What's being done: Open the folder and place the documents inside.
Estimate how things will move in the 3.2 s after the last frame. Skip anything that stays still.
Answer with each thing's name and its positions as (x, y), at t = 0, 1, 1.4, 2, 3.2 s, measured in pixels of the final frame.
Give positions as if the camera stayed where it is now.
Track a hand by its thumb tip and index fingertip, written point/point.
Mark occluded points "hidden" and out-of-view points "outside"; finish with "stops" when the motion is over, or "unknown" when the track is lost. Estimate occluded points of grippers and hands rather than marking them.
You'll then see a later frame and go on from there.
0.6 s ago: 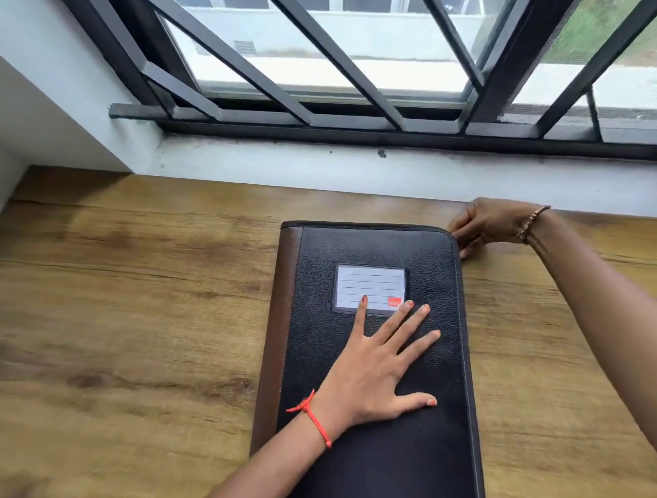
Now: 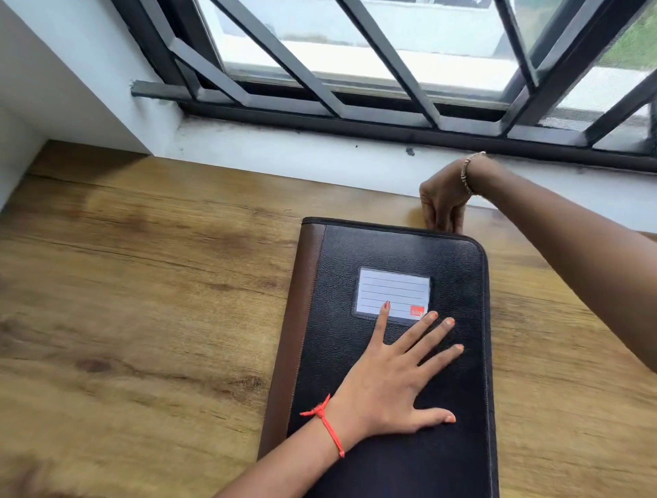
black zippered folder with brown spine: (384, 365) (386, 358) (386, 362) (390, 366) (377, 445)
left hand: (451, 410)/(453, 340) (438, 391)/(415, 287) (437, 392)/(414, 291) (437, 384)/(422, 294) outside/(371, 457)
right hand: (449, 230)/(440, 240) (332, 221)/(315, 221) (314, 217)/(302, 212) (317, 218)/(308, 221) (437, 464)/(440, 412)

